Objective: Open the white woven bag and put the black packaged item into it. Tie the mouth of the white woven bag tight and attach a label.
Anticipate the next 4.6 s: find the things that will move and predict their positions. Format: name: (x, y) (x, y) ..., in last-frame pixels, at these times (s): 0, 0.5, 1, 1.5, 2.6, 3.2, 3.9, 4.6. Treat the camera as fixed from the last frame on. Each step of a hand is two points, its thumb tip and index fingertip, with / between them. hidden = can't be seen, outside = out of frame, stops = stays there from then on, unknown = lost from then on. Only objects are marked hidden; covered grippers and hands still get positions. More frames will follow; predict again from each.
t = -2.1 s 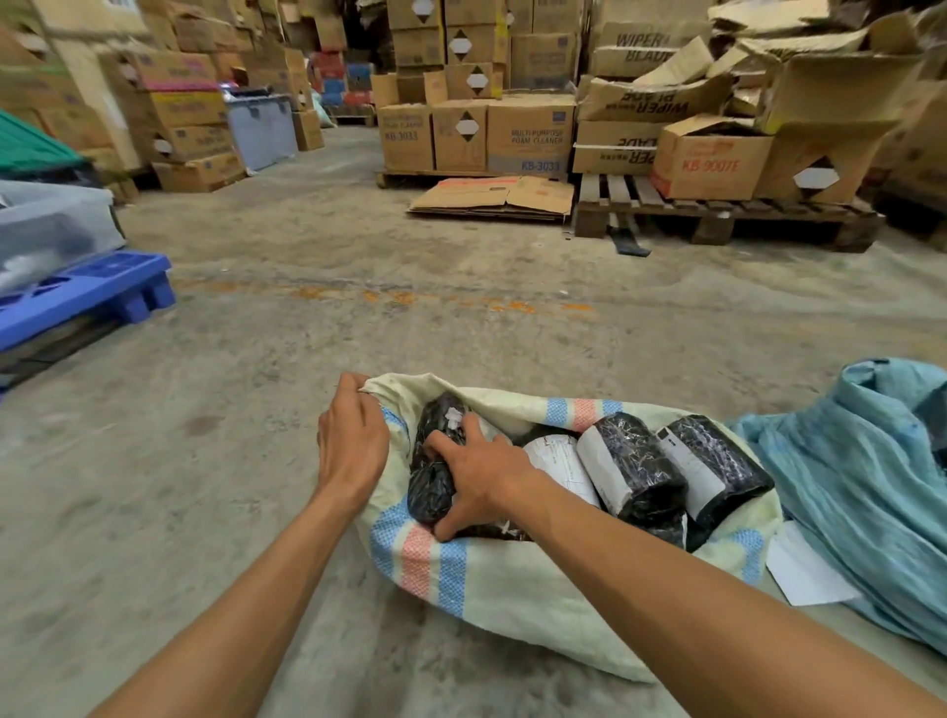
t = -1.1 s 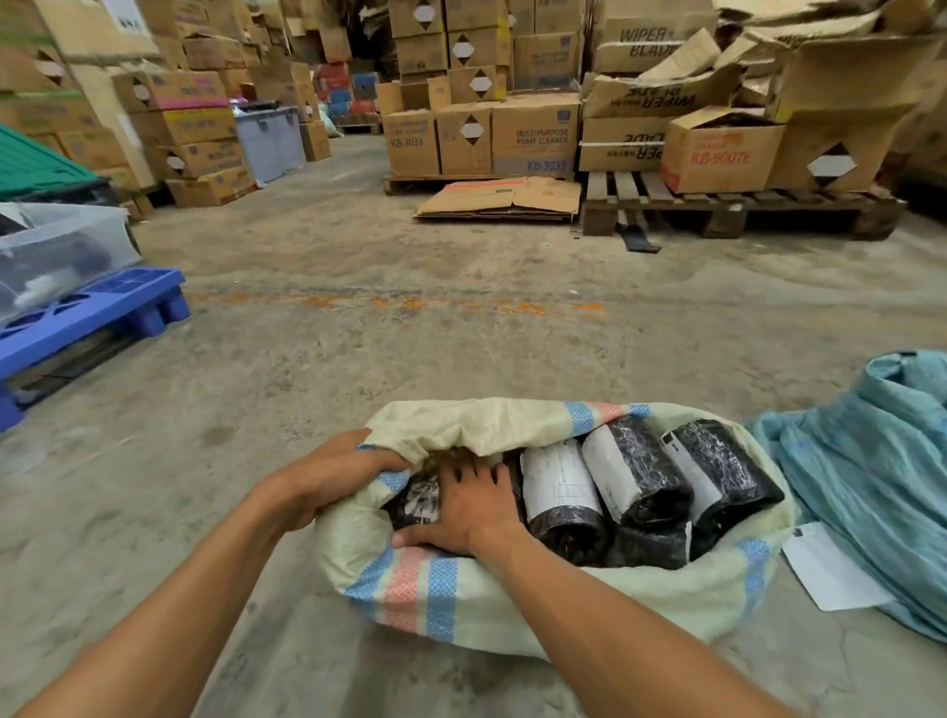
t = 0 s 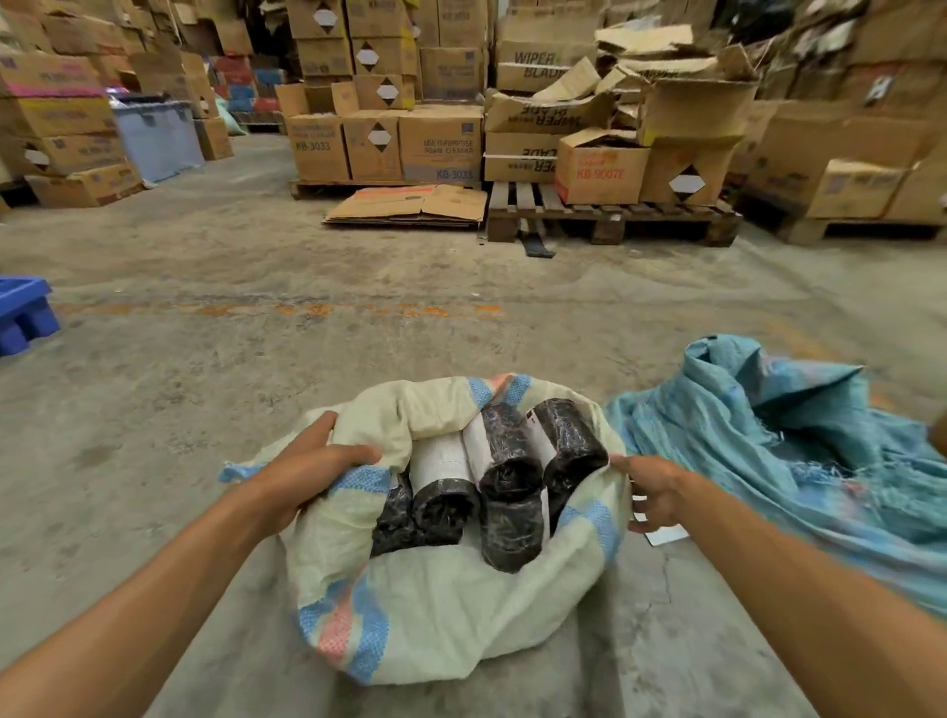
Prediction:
white woven bag with stripes: (451, 570) (501, 495) (551, 368) (685, 333) (669, 385) (645, 343) (636, 404) (646, 336)
left hand: (382, 447)/(372, 428) (383, 358)/(382, 324) (362, 170)/(337, 180) outside (329, 91)/(298, 54) (362, 6)/outside outside (240, 13)/outside
right hand: (602, 466)/(605, 482) (668, 356)/(658, 355) (843, 164)/(817, 190) outside outside outside (705, 335)/(703, 346) outside

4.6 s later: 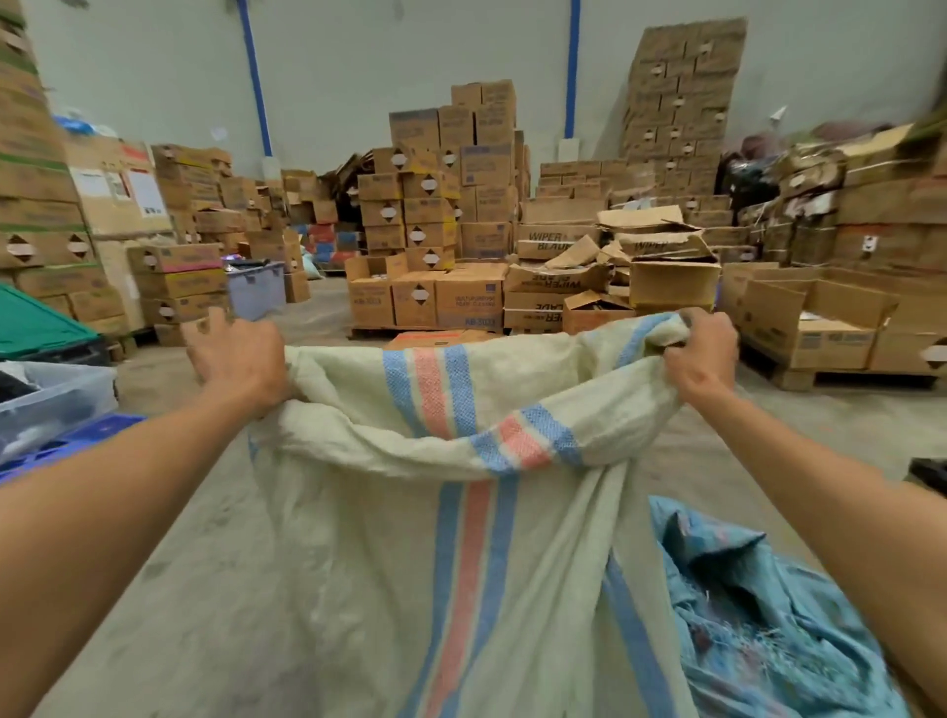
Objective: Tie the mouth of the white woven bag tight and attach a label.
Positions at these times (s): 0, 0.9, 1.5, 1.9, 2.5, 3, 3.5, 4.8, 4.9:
white woven bag with stripes: (473, 526) (474, 561) (507, 486) (500, 471) (536, 446) (514, 441) (530, 446) (524, 474) (505, 473)
left hand: (282, 376)/(261, 365) (358, 378)/(353, 364) (416, 293)/(422, 290) (358, 265)/(365, 252) (436, 166)/(446, 173) (352, 219)/(338, 221) (410, 161)/(411, 153) (477, 177)/(465, 187) (473, 151)/(464, 148)
right hand: (674, 349)/(673, 327) (701, 358)/(694, 330) (752, 270)/(723, 276) (865, 308)/(856, 290) (803, 231)/(782, 224) (917, 370)/(886, 375) (809, 192)/(802, 213) (646, 218)/(654, 202) (541, 240)/(591, 219)

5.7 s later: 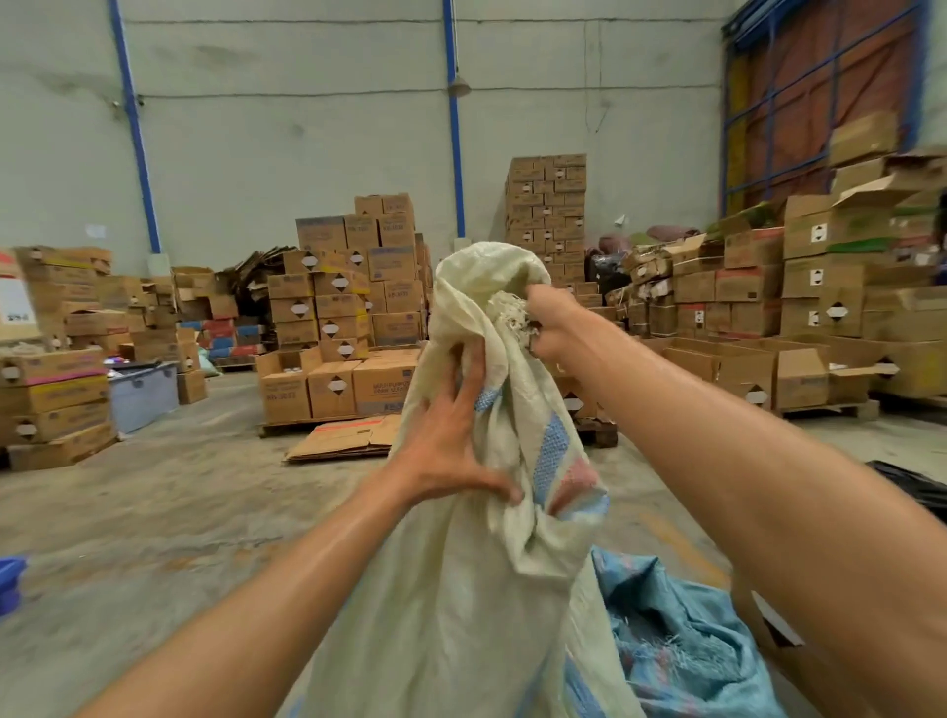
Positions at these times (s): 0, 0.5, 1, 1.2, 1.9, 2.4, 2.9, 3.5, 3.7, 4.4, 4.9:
white woven bag with stripes: (473, 533) (463, 536) (450, 546) (446, 538) (450, 489) (453, 498) (467, 500) (476, 513) (500, 514) (527, 638) (490, 621)
left hand: (533, 485)/(478, 332) (437, 334)/(418, 327) (425, 349)/(414, 354) (404, 361)/(394, 362) (393, 253)/(381, 269) (439, 329)/(431, 301) (458, 253)/(472, 231) (490, 431)/(412, 411) (495, 446)/(484, 431) (537, 553)/(553, 570) (501, 443)/(495, 430)
right hand: (507, 295)/(495, 299) (505, 293)/(539, 273) (458, 449)/(455, 438) (473, 409)/(472, 396) (509, 299)/(525, 265) (483, 373)/(523, 370) (434, 361)/(468, 295) (478, 273)/(475, 293) (513, 292)/(490, 294) (572, 453)/(572, 479) (491, 602)/(485, 577)

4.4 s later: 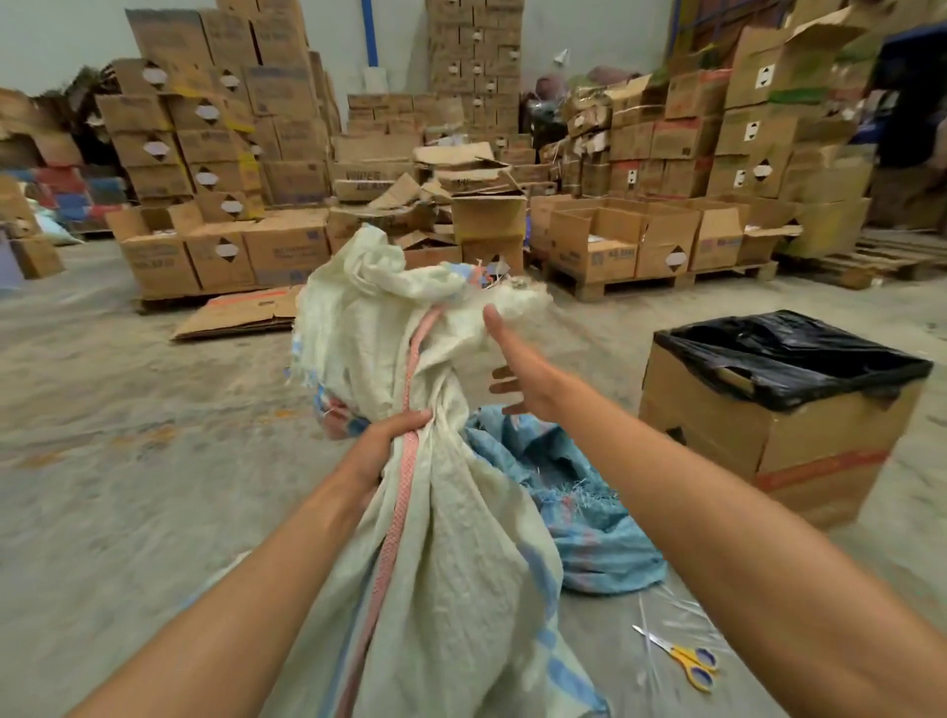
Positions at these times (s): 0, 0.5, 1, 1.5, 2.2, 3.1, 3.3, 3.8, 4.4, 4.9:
white woven bag with stripes: (422, 518) (377, 504) (390, 528) (423, 597) (431, 629) (448, 630) (450, 626) (446, 617) (440, 611) (422, 623)
white plastic tie string: hidden hidden hidden hidden (724, 616) (737, 621) (736, 588) (598, 488) (453, 545) (485, 552)
left hand: (436, 425)/(454, 443) (389, 294)/(384, 278) (388, 330)/(375, 363) (454, 530)/(436, 490) (494, 561)/(456, 539) (507, 557)/(466, 543) (510, 555)/(470, 539) (475, 529)/(485, 557) (451, 529)/(455, 523) (408, 538)/(351, 575)
right hand: (481, 302)/(484, 338) (374, 487)/(371, 456) (395, 483)/(383, 495) (376, 439)/(388, 445) (674, 610)/(658, 606) (729, 607)/(727, 607) (728, 572)/(724, 576) (590, 517)/(587, 519) (445, 538)/(440, 541) (480, 545)/(496, 551)

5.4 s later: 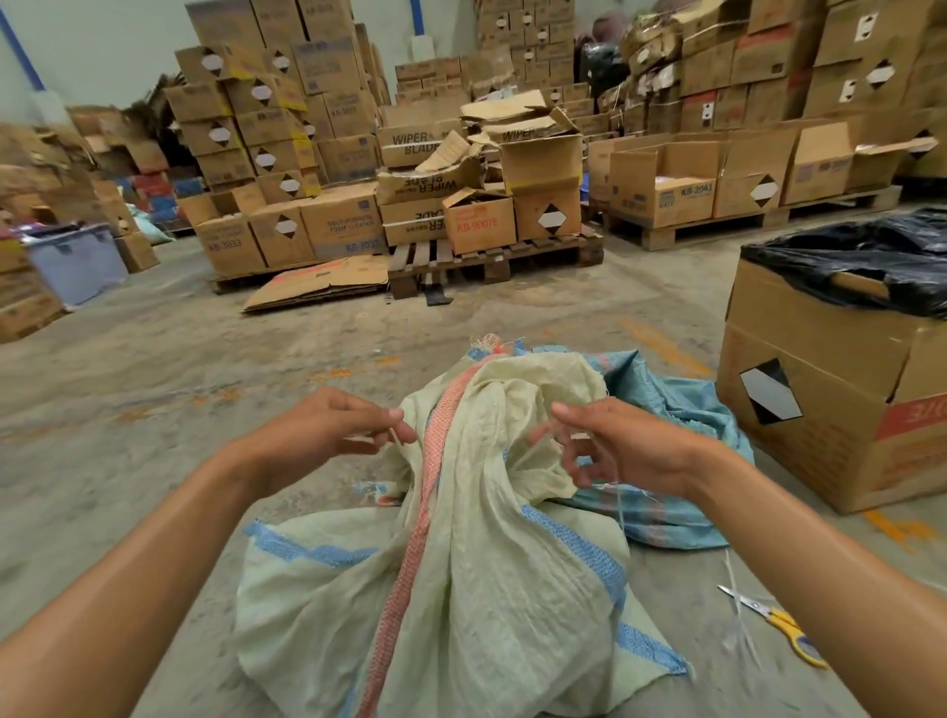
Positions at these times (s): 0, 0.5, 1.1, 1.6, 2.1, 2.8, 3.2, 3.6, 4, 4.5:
white plastic tie string: (511, 449) (495, 415) (419, 376) (437, 378) (449, 423) (441, 434) (451, 469) (454, 473) (458, 476) (463, 479)
left hand: (415, 420)/(410, 448) (381, 364)/(439, 375) (424, 387)/(432, 386) (437, 397)/(441, 386) (425, 424)/(446, 420) (329, 412)/(291, 434) (320, 465)/(311, 473) (433, 461)/(439, 448) (436, 477)/(434, 479) (432, 466)/(447, 459)
right hand: (546, 415)/(538, 457) (504, 434)/(479, 413) (432, 389)/(439, 385) (447, 362)/(445, 365) (464, 427)/(469, 437) (552, 373)/(543, 386) (529, 464)/(514, 451) (506, 478)/(499, 477) (522, 479)/(509, 486) (511, 484)/(507, 489)

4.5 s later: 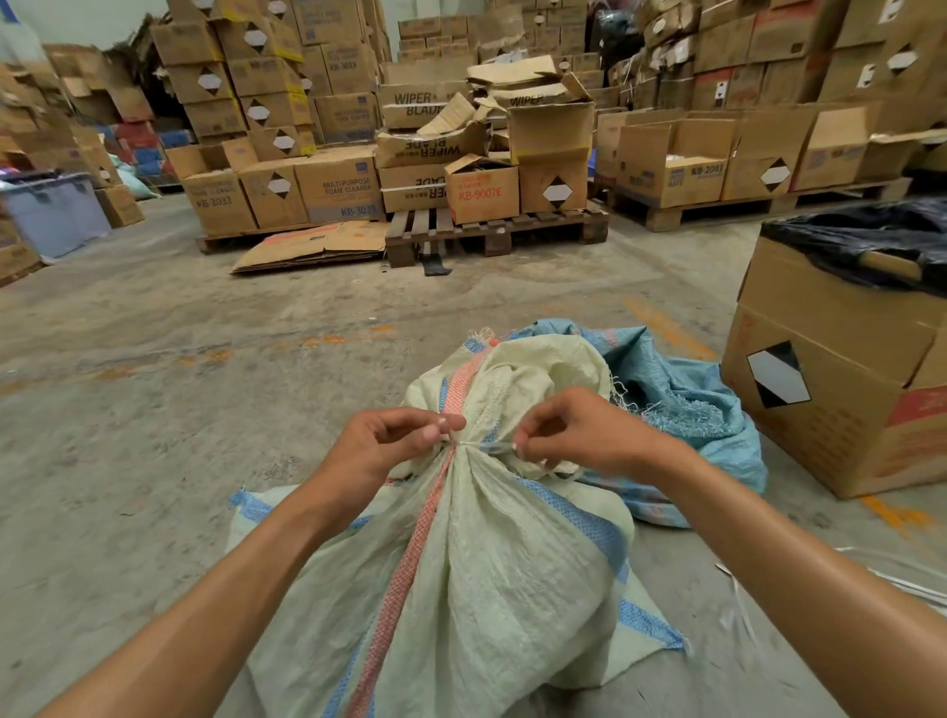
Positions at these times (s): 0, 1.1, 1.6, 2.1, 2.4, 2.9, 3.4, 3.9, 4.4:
white woven bag with stripes: (466, 540) (458, 550) (456, 551) (452, 555) (453, 554) (456, 550) (455, 551) (459, 554) (457, 559)
white plastic tie string: (476, 444) (472, 437) (475, 453) (474, 449) (475, 450) (472, 457) (477, 449) (468, 458) (469, 465)
left hand: (440, 430)/(456, 425) (465, 433)/(474, 426) (475, 452)/(452, 437) (472, 455)/(447, 439) (476, 453)/(451, 441) (467, 452)/(447, 442) (471, 458)/(472, 434) (466, 455)/(465, 455) (431, 472)/(425, 478)
right hand: (522, 453)/(518, 458) (477, 448)/(472, 439) (482, 458)/(479, 452) (480, 447)/(486, 455) (480, 440)/(490, 445) (482, 452)/(480, 465) (481, 436)/(482, 456) (475, 450)/(482, 466) (506, 454)/(514, 472)

